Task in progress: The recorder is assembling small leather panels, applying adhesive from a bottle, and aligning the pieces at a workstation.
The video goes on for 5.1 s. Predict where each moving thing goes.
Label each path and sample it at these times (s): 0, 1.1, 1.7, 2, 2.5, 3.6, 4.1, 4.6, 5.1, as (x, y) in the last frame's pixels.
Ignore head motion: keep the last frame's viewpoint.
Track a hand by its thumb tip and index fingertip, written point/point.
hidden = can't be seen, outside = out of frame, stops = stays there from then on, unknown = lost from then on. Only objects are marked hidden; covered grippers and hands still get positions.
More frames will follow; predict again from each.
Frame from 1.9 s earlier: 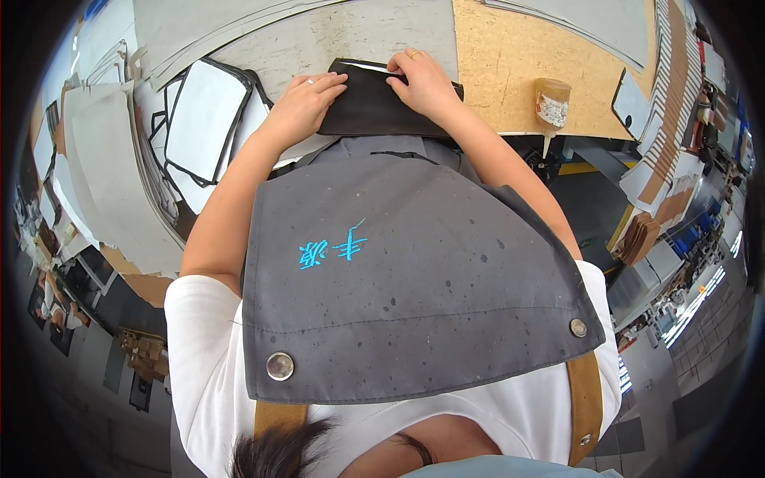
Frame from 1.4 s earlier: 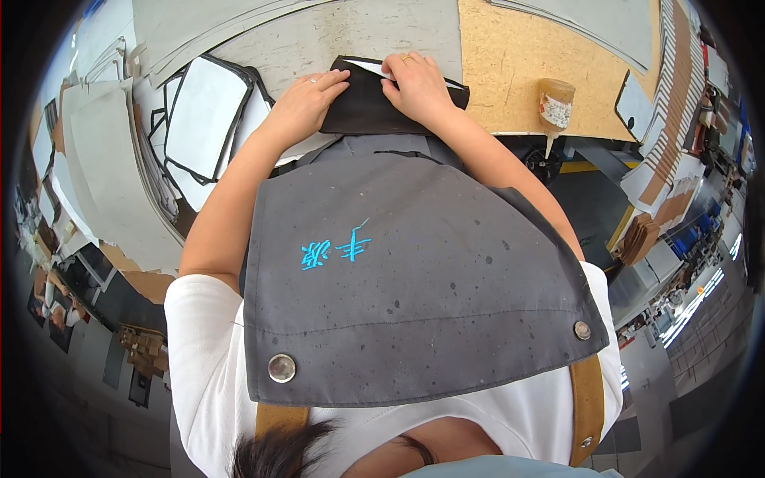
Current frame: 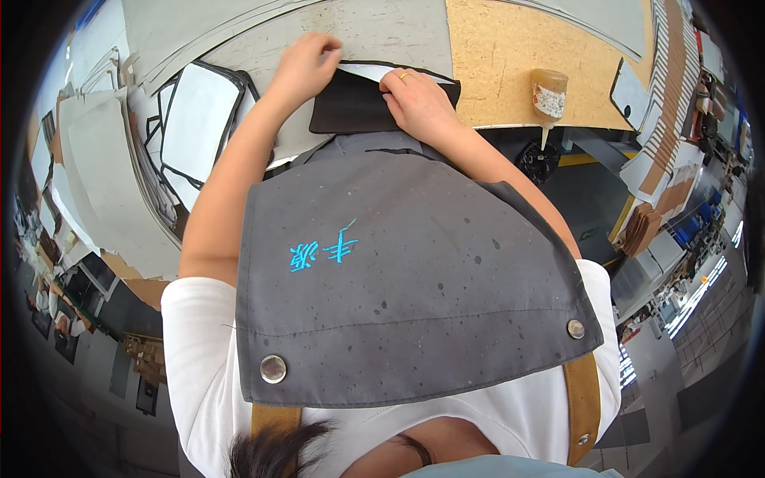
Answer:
black leather pouch with white lining: (373, 103) (382, 100) (364, 11) (400, 27) (409, 33) stops
glue bottle: (547, 96) (546, 89) (545, 71) (573, 26) outside outside outside outside outside
left hand: (340, 52)/(334, 48) (374, 59)/(372, 58) (344, 17)/(342, 18) (374, 19)/(372, 21) (390, 17)/(394, 19) (398, 25)/(402, 23) (400, 23)/(401, 22) (399, 26)/(403, 25) (405, 31)/(402, 33)
right hand: (389, 97)/(388, 90) (544, 76)/(563, 73) (552, 63)/(538, 65) (590, 38)/(560, 14) outside outside outside outside outside

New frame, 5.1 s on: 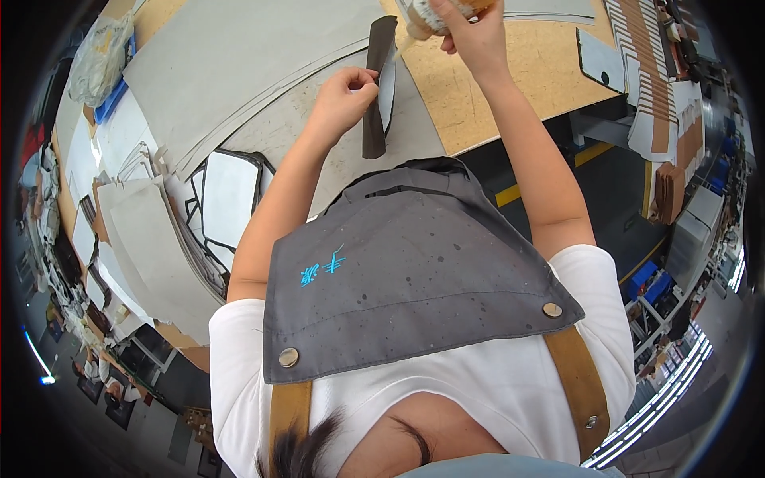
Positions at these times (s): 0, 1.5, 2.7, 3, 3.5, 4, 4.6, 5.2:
black leather pouch with white lining: (380, 88) (384, 89) (378, 92) (380, 89) (382, 84) (382, 85) (379, 85) (294, 31)
glue bottle: (440, 13) (444, 40) (439, 82) (464, 55) (447, 17) (416, 66) (553, 10) (593, 56)
left hand: (372, 87)/(371, 90) (373, 92)/(372, 96) (361, 91)/(361, 92) (357, 85)/(357, 88) (361, 83)/(363, 86) (366, 85)/(366, 88) (356, 79)/(357, 83) (235, 34)/(245, 36)
right hand: outside (439, 27)/(460, 21) (418, 99)/(445, 66) (467, 52)/(459, 47) (423, 38)/(470, 5) (411, 82)/(428, 34) (522, 10)/outside (606, 67)/(588, 47)

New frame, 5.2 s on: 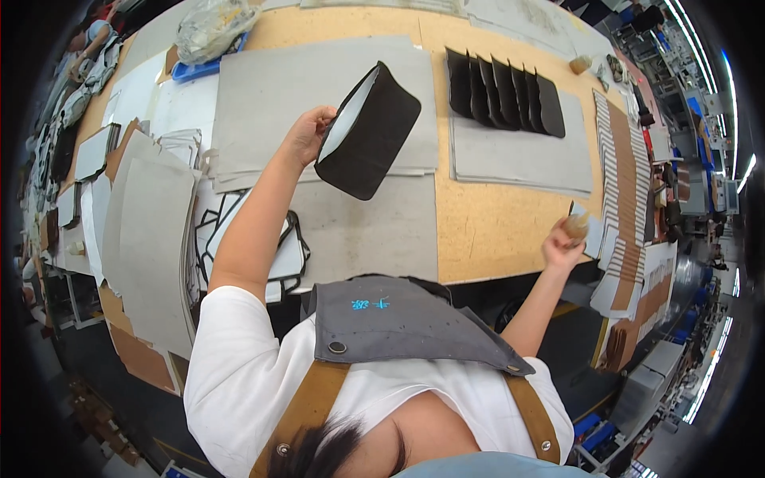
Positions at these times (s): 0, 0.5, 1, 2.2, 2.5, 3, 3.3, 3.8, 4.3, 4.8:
black leather pouch with white lining: (368, 134) (362, 68) (319, 104) (224, 109) (224, 109) (248, 116) (358, 241) (354, 243) stops
glue bottle: (576, 225) (541, 219) (516, 216) stops
left hand: (332, 110)/(338, 116) (335, 45)/(337, 50) (289, 89)/(295, 91) (243, 221)/(237, 212) (245, 144)/(238, 132) (263, 137)/(262, 131) (344, 274)/(347, 263) (324, 228)/(327, 221) (352, 200)/(350, 199) (360, 213)/(357, 213)
right hand: (585, 235)/(574, 218) (556, 225)/(534, 211) (522, 219)/(508, 210) (405, 245)/(407, 244) (402, 256)/(405, 254) (405, 279)/(408, 278) (437, 245)/(437, 244) (395, 234)/(395, 225) (375, 222)/(375, 217) (370, 236)/(372, 232)

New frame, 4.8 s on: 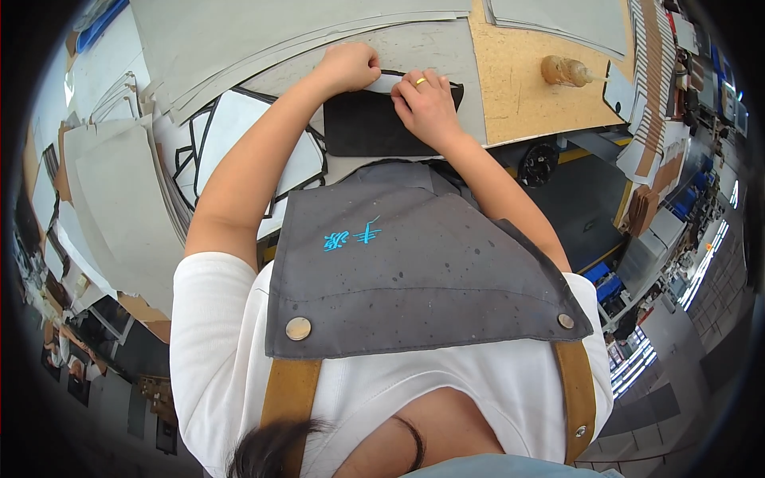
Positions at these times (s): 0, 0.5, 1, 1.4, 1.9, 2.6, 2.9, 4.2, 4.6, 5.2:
black leather pouch with white lining: (382, 117) (382, 117) (381, 117) (380, 116) (383, 103) (138, 125) (151, 95) stops
white panel with black border: (237, 134) (237, 134) (237, 134) (237, 134) (237, 134) (237, 134) (237, 134) (237, 134) (237, 134) (234, 150)
left hand: (374, 73)/(369, 73) (371, 70)/(363, 73) (337, 93)/(333, 74) (333, 106)/(328, 78) (332, 91)/(322, 62) (143, 167)/(125, 185) (164, 130)/(142, 150) (232, 126)/(213, 114) (283, 154)/(265, 138) (270, 152)/(259, 140)
right hand: (397, 99)/(399, 94) (400, 101)/(402, 92) (406, 101)/(404, 94) (413, 102)/(408, 89) (432, 86)/(430, 68) (412, 72)/(404, 63) (415, 84)/(409, 66) (411, 112)/(410, 108) (423, 95)/(418, 85) (427, 92)/(419, 90)

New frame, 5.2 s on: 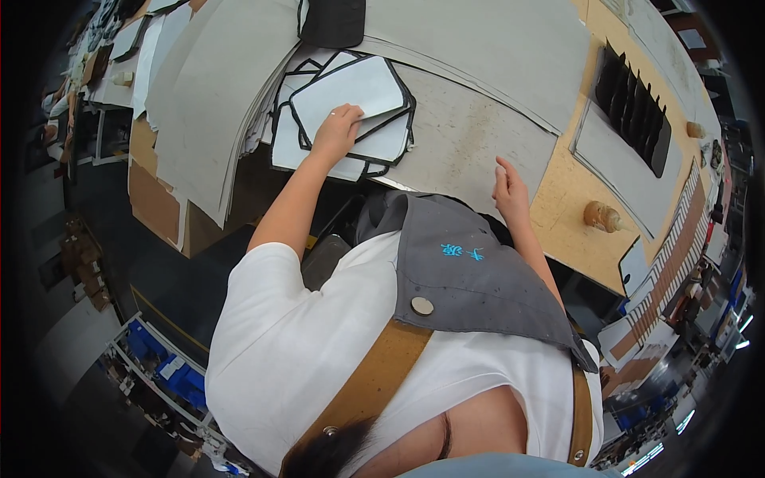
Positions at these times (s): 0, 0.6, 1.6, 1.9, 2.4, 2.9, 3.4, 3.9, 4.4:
white panel with black border: (347, 98) (378, 65) (463, 137) (463, 136) (465, 136) (461, 136) (469, 139) stops
gray cardboard sheet: (218, 96) (218, 96) (212, 81) (196, 99) (155, 90) (80, 117) outside (476, 14) (486, 16)
black leather panel with pale backing: hidden hidden hidden hidden (183, 163) (105, 137) outside (537, 59) (545, 62)
black leather panel: hidden hidden hidden hidden (182, 94) (84, 76) outside outside (496, 3)
black leather panel: hidden hidden hidden hidden (181, 33) hidden outside outside outside
left hand: (362, 125)/(363, 110) (358, 94)/(359, 84) (260, 104)/(251, 85) (221, 109)/(218, 112) (146, 115)/(147, 118) (47, 127)/(48, 126) unknown
right hand: (499, 172)/(494, 168) (473, 108)/(476, 88) (495, 109)/(500, 98) (474, 120)/(475, 110) (484, 119)/(483, 111) (469, 110)/(467, 113) (523, 146)/(516, 151) (543, 170)/(539, 163) (503, 65)/(518, 62)

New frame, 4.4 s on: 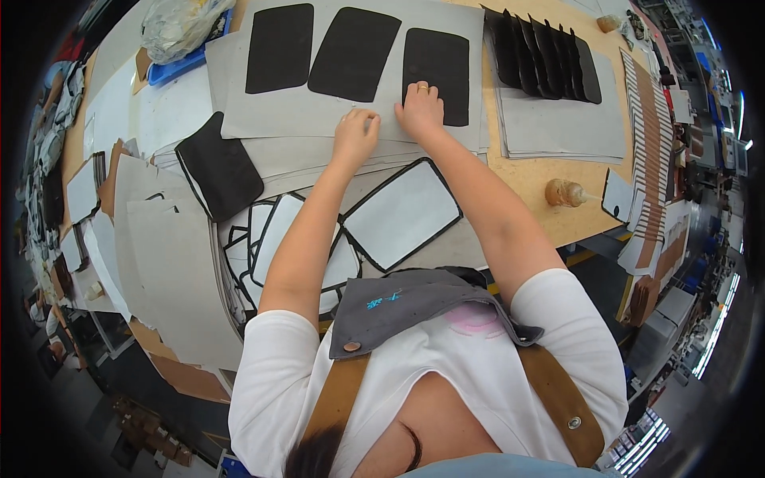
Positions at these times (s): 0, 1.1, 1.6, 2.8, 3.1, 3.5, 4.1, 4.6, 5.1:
black leather panel with pale backing: (436, 74) (443, 68) (456, 60) (516, 177) (498, 187) (526, 195) (510, 225) (515, 197) (519, 193)
left hand: (378, 120)/(372, 117) (406, 115)/(406, 94) (416, 112)/(409, 87) (463, 137)/(468, 125) (452, 166)/(453, 141) (497, 194)/(508, 168) (511, 201)/(512, 184) (493, 187)/(491, 171) (486, 176)/(482, 146)
right hand: (398, 106)/(410, 91) (408, 86)/(418, 81) (445, 61)/(450, 71) (582, 180)/(559, 174) (544, 174)/(532, 166) (535, 194)/(578, 155) (519, 203)/(530, 186) (587, 205)/(582, 200) (563, 163)/(558, 142)

